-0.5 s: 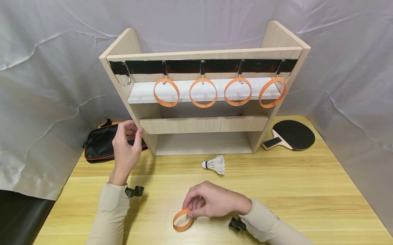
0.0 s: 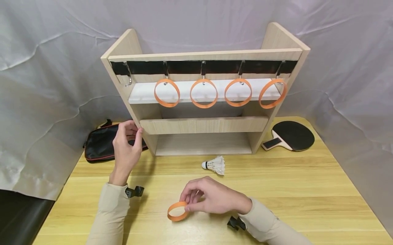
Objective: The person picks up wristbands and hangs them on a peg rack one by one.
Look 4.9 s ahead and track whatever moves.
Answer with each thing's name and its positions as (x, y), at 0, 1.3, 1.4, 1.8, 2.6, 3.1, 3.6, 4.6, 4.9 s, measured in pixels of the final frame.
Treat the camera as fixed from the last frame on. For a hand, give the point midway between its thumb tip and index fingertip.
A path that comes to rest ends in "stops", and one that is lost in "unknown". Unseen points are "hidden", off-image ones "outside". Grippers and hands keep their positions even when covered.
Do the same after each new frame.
orange silicone wristband: (178, 211) (164, 166) (163, 164) (160, 154) (150, 135) (139, 114) (131, 98) (139, 97) (133, 95)
right hand: (184, 207) (176, 169) (175, 166) (172, 156) (163, 138) (153, 119) (146, 105) (155, 108) (157, 114)

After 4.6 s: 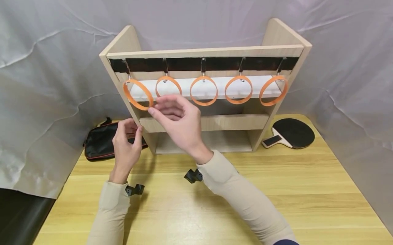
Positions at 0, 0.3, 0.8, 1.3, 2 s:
right hand: (154, 106) (157, 112) (167, 120) (195, 121) (228, 129)

